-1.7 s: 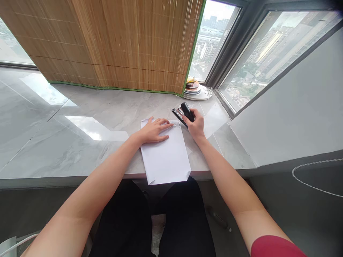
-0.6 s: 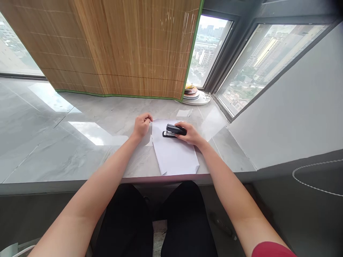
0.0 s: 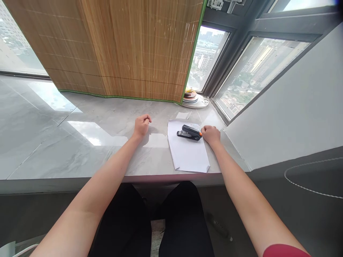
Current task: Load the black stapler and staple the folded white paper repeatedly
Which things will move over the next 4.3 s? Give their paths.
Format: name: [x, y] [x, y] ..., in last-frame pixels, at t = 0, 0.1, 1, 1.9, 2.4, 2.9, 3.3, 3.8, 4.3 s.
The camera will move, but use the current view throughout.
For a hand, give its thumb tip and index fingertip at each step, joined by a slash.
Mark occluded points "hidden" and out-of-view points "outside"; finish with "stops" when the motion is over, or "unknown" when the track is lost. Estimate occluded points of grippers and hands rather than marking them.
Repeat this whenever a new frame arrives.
black stapler: [189, 133] [189, 133] [184, 132] [132, 133] [132, 133] [130, 133] [157, 135] [160, 135] [162, 136]
folded white paper: [188, 146] [188, 146] [183, 146] [131, 149] [131, 149] [130, 150] [157, 150] [160, 151] [161, 148]
left hand: [148, 122]/[150, 123] [147, 122]/[149, 123] [101, 133]/[96, 130] [101, 134]/[96, 130] [100, 134]/[95, 130] [101, 134]/[96, 131] [100, 134]/[96, 131] [98, 135]/[100, 131] [149, 144]/[150, 136]
right hand: [204, 129]/[204, 134] [204, 129]/[203, 133] [180, 121]/[179, 117] [147, 116]/[147, 116] [188, 123]/[189, 127] [130, 138]/[130, 132] [158, 140]/[158, 136] [163, 140]/[161, 135] [164, 138]/[163, 134]

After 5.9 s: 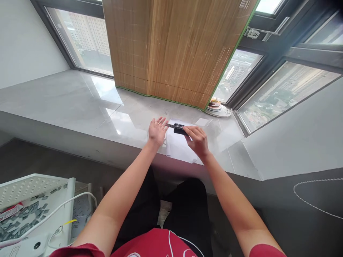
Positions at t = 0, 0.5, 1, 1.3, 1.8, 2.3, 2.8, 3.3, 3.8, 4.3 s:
black stapler: [181, 129] [183, 129] [183, 133] [187, 134] stops
short strip of staples: hidden [158, 133] [160, 134] [183, 129] [211, 123] hidden hidden hidden hidden hidden
short strip of staples: hidden hidden hidden hidden hidden hidden hidden [166, 122] [170, 124] [171, 126]
left hand: [154, 119]/[163, 116] [154, 124]/[162, 119] [155, 120]/[168, 117] [162, 121]/[177, 122] [153, 131]/[152, 127] [153, 131]/[152, 128] [163, 117]/[166, 113] [164, 122]/[167, 122] [170, 126]/[173, 125] [171, 129]/[174, 127]
right hand: [185, 134]/[180, 131] [187, 133]/[184, 129] [181, 131]/[181, 129] [167, 135]/[165, 137] [206, 123]/[208, 124] [209, 133]/[211, 135] [207, 138]/[211, 143] [208, 138]/[211, 143] [182, 135]/[183, 131] [185, 136]/[184, 131]

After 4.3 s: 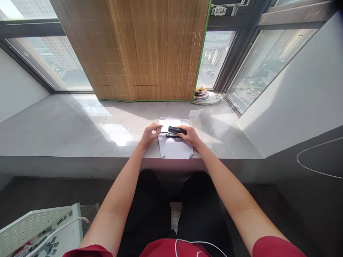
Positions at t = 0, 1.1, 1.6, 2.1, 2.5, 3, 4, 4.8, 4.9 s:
black stapler: [176, 132] [177, 132] [178, 132] [179, 132] [178, 131] [178, 132] [187, 121] [198, 119] [197, 120]
short strip of staples: [160, 127] [163, 132] [164, 133] [165, 132] [165, 132] [165, 133] hidden hidden hidden
left hand: [160, 130]/[163, 127] [164, 135]/[163, 133] [165, 134]/[164, 133] [165, 132]/[165, 133] [164, 132]/[164, 132] [164, 134]/[165, 133] [168, 137]/[169, 132] [176, 123]/[178, 124] [176, 123]/[178, 123]
right hand: [177, 134]/[175, 129] [178, 134]/[175, 129] [178, 133]/[175, 129] [178, 133]/[176, 128] [178, 133]/[176, 129] [178, 133]/[176, 129] [188, 123]/[188, 119] [204, 122]/[200, 117] [203, 122]/[199, 116]

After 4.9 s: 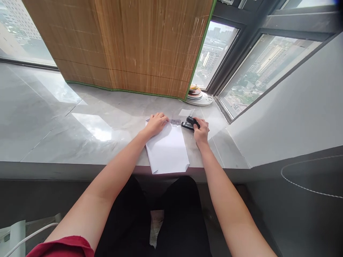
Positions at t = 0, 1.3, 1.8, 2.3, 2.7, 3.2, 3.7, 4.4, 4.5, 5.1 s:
black stapler: [191, 124] [186, 124] [184, 125] [184, 125] [184, 125] [190, 123] [195, 123] [173, 135] stops
folded white paper: [167, 146] [174, 150] stops
left hand: [165, 123]/[168, 123] [179, 140]/[185, 134] [180, 140]/[185, 133] [180, 141]/[185, 133] [180, 140]/[185, 133] [179, 139]/[184, 133] [178, 137]/[180, 125] [148, 121]/[156, 115] [147, 121]/[153, 112] [111, 128]/[107, 123]
right hand: [195, 126]/[191, 119] [189, 126]/[183, 118] [188, 126]/[181, 119] [188, 127]/[180, 120] [187, 127]/[178, 122] [193, 124]/[188, 115] [197, 126]/[198, 119] [187, 123]/[186, 125] [200, 126]/[198, 127] [194, 126]/[192, 128]

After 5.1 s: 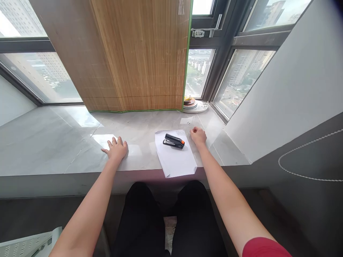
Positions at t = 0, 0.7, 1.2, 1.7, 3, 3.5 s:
black stapler: [174, 141] [171, 140] [186, 139] [186, 139] [186, 139] [172, 138]
folded white paper: [175, 153] [173, 154] [187, 150] [187, 150] [187, 150] [172, 149]
right hand: [193, 132]/[191, 133] [170, 144]/[169, 138] [212, 134]/[207, 138] [215, 137]/[213, 139] [191, 130]/[189, 129] [167, 128]/[170, 123]

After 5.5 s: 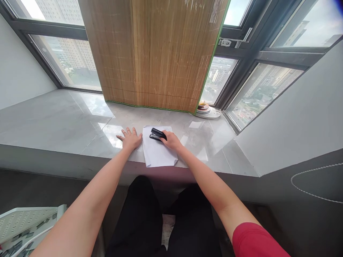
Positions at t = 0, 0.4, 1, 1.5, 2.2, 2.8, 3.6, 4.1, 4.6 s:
black stapler: [159, 135] [181, 138] [182, 141] [181, 140] [179, 139] [182, 138] [182, 141] stops
folded white paper: [159, 147] [181, 149] stops
short strip of staples: hidden hidden hidden hidden hidden [158, 144] [180, 146] hidden hidden
left hand: [140, 133]/[133, 128] [140, 133]/[133, 128] [141, 133]/[133, 128] [168, 144]/[166, 137] [154, 131]/[163, 129] [152, 133]/[163, 132] [163, 141]/[176, 143] unknown
right hand: [161, 138]/[160, 136] [183, 143]/[184, 136] [187, 144]/[188, 138] [190, 144]/[191, 145] [185, 143]/[179, 141] [182, 141]/[183, 138] [180, 147]/[180, 146] [204, 130]/[204, 131] [210, 129]/[210, 128]

